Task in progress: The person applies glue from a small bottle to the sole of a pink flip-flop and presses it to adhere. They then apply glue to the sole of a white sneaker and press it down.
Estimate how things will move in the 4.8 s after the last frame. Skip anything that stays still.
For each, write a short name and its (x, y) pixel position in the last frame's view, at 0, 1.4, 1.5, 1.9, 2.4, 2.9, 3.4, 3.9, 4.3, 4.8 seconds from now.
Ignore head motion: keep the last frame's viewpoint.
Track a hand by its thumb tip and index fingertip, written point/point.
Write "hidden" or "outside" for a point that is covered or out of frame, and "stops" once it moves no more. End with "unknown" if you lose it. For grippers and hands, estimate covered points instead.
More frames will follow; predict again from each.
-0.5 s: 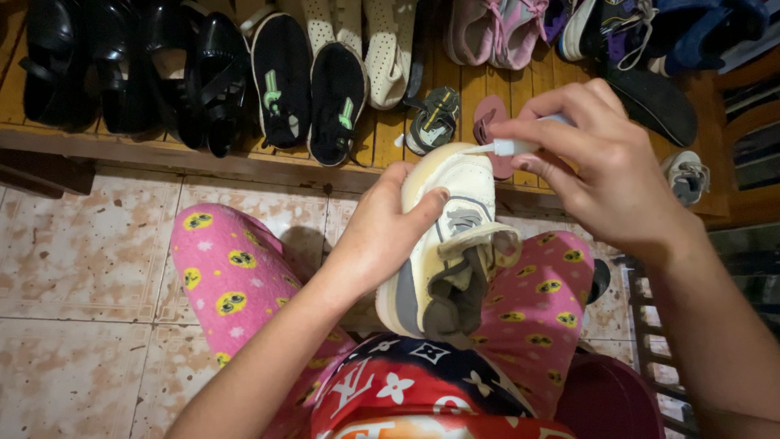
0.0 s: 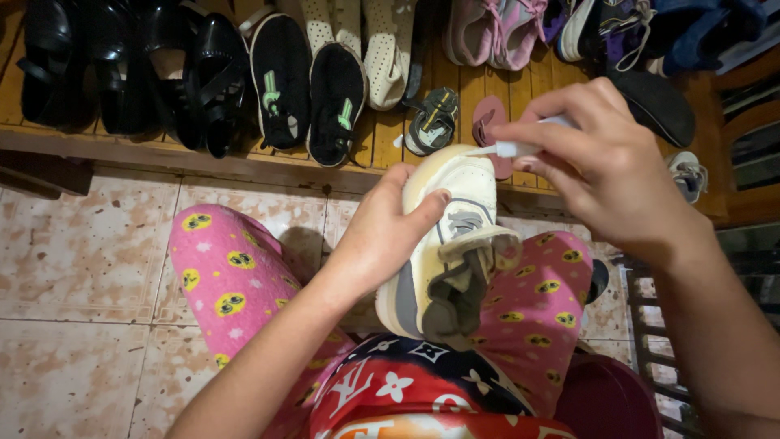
white and grey sneaker: (446, 241) (446, 247) (446, 247) (446, 246) (448, 245) (446, 239) (448, 248) (440, 260) (440, 263) (429, 275)
small white glue bottle: (534, 139) (542, 143) (543, 143) (544, 142) (535, 143) (507, 176) (512, 182) (509, 193) (511, 202) (501, 213)
left hand: (444, 194)/(428, 178) (445, 198)/(430, 183) (444, 199)/(429, 185) (445, 198)/(429, 180) (446, 196)/(432, 177) (448, 191)/(438, 173) (450, 198)/(443, 167) (451, 197)/(440, 182) (443, 192)/(442, 186) (442, 207)/(441, 198)
right hand: (522, 164)/(497, 132) (536, 163)/(511, 132) (536, 163)/(514, 131) (533, 161)/(511, 130) (524, 163)/(503, 130) (506, 168)/(487, 147) (470, 180)/(469, 156) (467, 186)/(469, 165) (468, 198)/(468, 167) (461, 217)/(460, 189)

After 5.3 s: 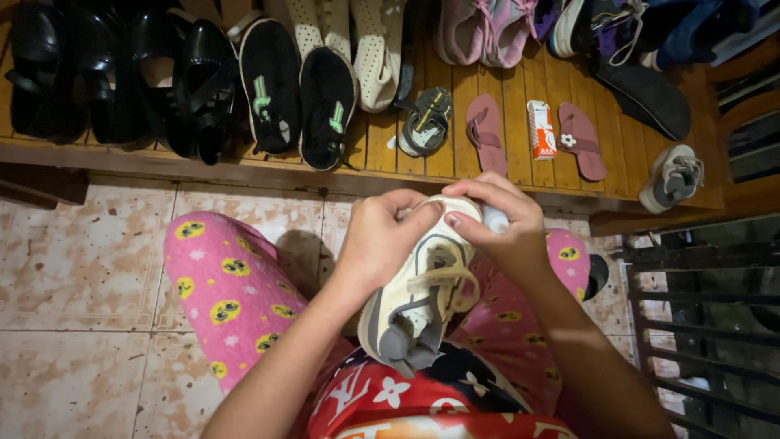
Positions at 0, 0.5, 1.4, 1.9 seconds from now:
white and grey sneaker: (422, 280) (413, 274) (419, 223) (403, 185)
small white glue bottle: (495, 219) (489, 212) (485, 190) (508, 225)
left hand: (435, 206)/(430, 210) (427, 205)/(425, 213) (410, 157)/(437, 167) (347, 142)/(408, 140)
right hand: (452, 220)/(453, 191) (446, 219)/(444, 192) (456, 177)/(446, 144) (470, 237)/(461, 200)

